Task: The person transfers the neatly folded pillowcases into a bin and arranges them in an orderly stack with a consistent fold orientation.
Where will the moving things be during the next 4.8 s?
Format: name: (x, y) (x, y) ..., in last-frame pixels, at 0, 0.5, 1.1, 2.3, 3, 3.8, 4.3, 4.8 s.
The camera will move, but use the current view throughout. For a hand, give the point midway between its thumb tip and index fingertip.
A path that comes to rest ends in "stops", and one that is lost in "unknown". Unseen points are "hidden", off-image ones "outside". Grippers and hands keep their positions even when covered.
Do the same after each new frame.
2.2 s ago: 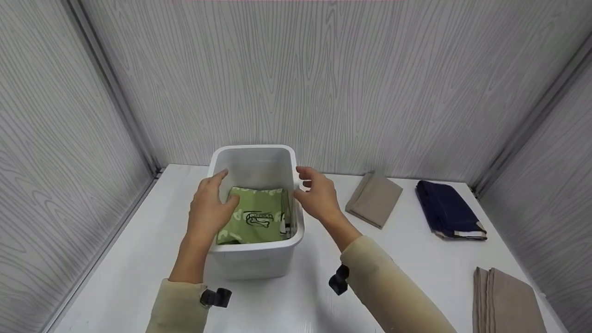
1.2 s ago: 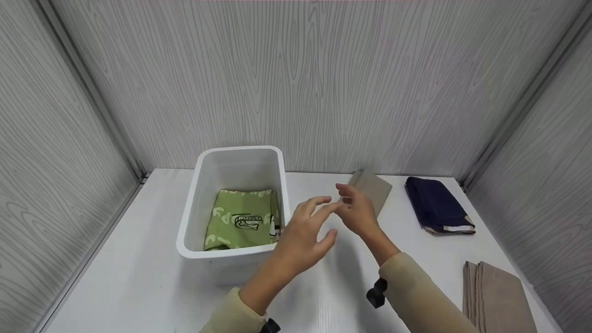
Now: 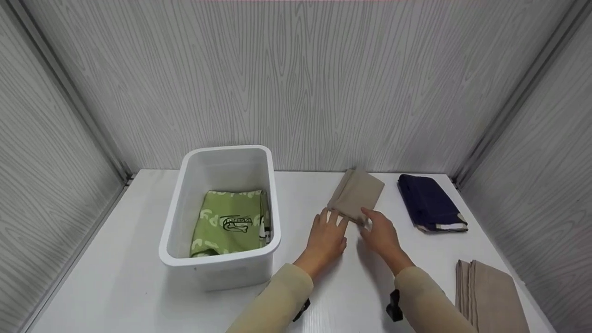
folded beige pillowcase: (356, 195) (356, 195) (356, 194) (350, 202) (344, 210) (336, 222) (334, 228) (333, 232)
left hand: (341, 223) (344, 227) (346, 225) (340, 228) (336, 236) (332, 253) (330, 262) (332, 261)
right hand: (358, 214) (354, 216) (353, 219) (350, 232) (347, 241) (346, 253) (346, 258) (348, 258)

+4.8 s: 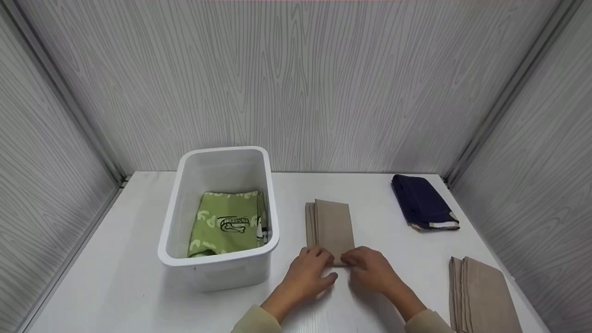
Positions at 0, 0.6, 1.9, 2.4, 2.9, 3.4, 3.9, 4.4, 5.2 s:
folded beige pillowcase: (329, 231) (331, 233) (333, 241) (336, 244) (336, 248) (337, 246) (339, 245) (343, 237) (343, 224)
left hand: (329, 260) (303, 225) (306, 226) (308, 221) (317, 224) (326, 234) (326, 236) (330, 227) (331, 215)
right hand: (344, 256) (357, 237) (357, 237) (354, 235) (350, 237) (348, 242) (350, 241) (354, 234) (355, 221)

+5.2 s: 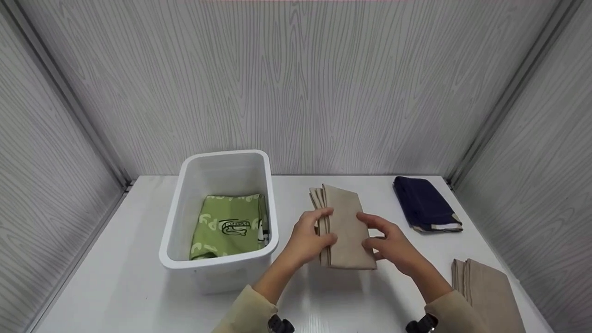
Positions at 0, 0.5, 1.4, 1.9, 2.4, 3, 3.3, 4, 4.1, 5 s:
folded beige pillowcase: (343, 227) (335, 220) (313, 210) (295, 209) (281, 208) (257, 205) (249, 204) (235, 202) (235, 203) (231, 207)
left hand: (330, 217) (322, 210) (297, 202) (278, 201) (263, 200) (240, 196) (231, 195) (217, 193) (217, 193) (212, 194)
right hand: (355, 224) (349, 216) (327, 205) (310, 201) (296, 200) (274, 199) (266, 197) (251, 195) (249, 195) (244, 195)

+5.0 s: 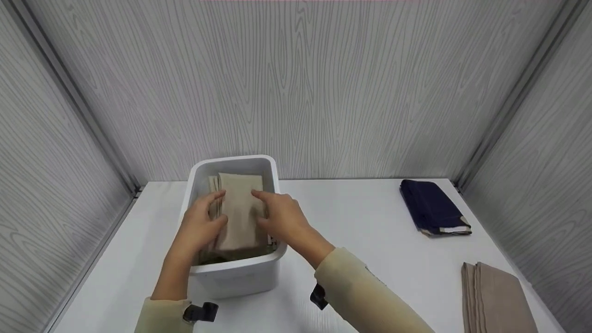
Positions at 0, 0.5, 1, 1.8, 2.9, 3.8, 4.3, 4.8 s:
folded beige pillowcase: (240, 212) (241, 232) stops
folded beige pillowcase: (498, 301) (498, 301) (498, 301) (498, 301) (498, 301) (476, 300) (443, 290) (414, 280)
left hand: (221, 199) (223, 196) (273, 208) (402, 283) (465, 324) (465, 331) (431, 317) (402, 302)
right hand: (252, 200) (267, 193) (323, 199) (431, 243) (490, 291) (467, 298) (438, 287) (410, 277)

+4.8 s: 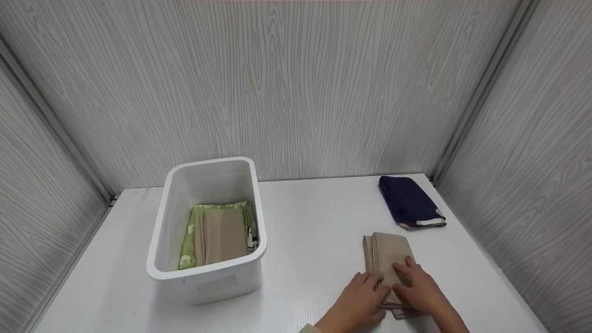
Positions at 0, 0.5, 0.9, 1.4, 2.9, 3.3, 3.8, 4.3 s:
folded beige pillowcase: (391, 272) (371, 266) (354, 261) (343, 260) (349, 260) stops
left hand: (383, 294) (362, 285) (347, 280) (338, 277) (318, 249) (319, 245) stops
right hand: (389, 269) (368, 262) (353, 258) (343, 255) (375, 247) (374, 246) (372, 247) (367, 248)

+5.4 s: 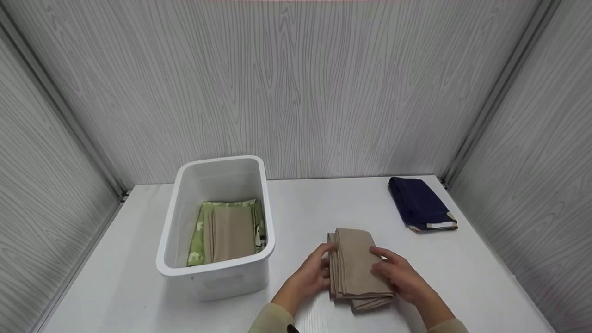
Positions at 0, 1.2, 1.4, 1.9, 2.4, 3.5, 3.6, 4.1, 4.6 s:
folded beige pillowcase: (358, 267) (355, 254) (355, 249) (348, 236) (328, 224) (273, 213) (269, 213) (250, 213) (236, 208)
left hand: (330, 241) (338, 236) (338, 232) (331, 220) (308, 209) (251, 201) (247, 200) (228, 201) (214, 197)
right hand: (367, 253) (365, 243) (365, 239) (358, 227) (339, 214) (283, 202) (278, 201) (262, 201) (248, 199)

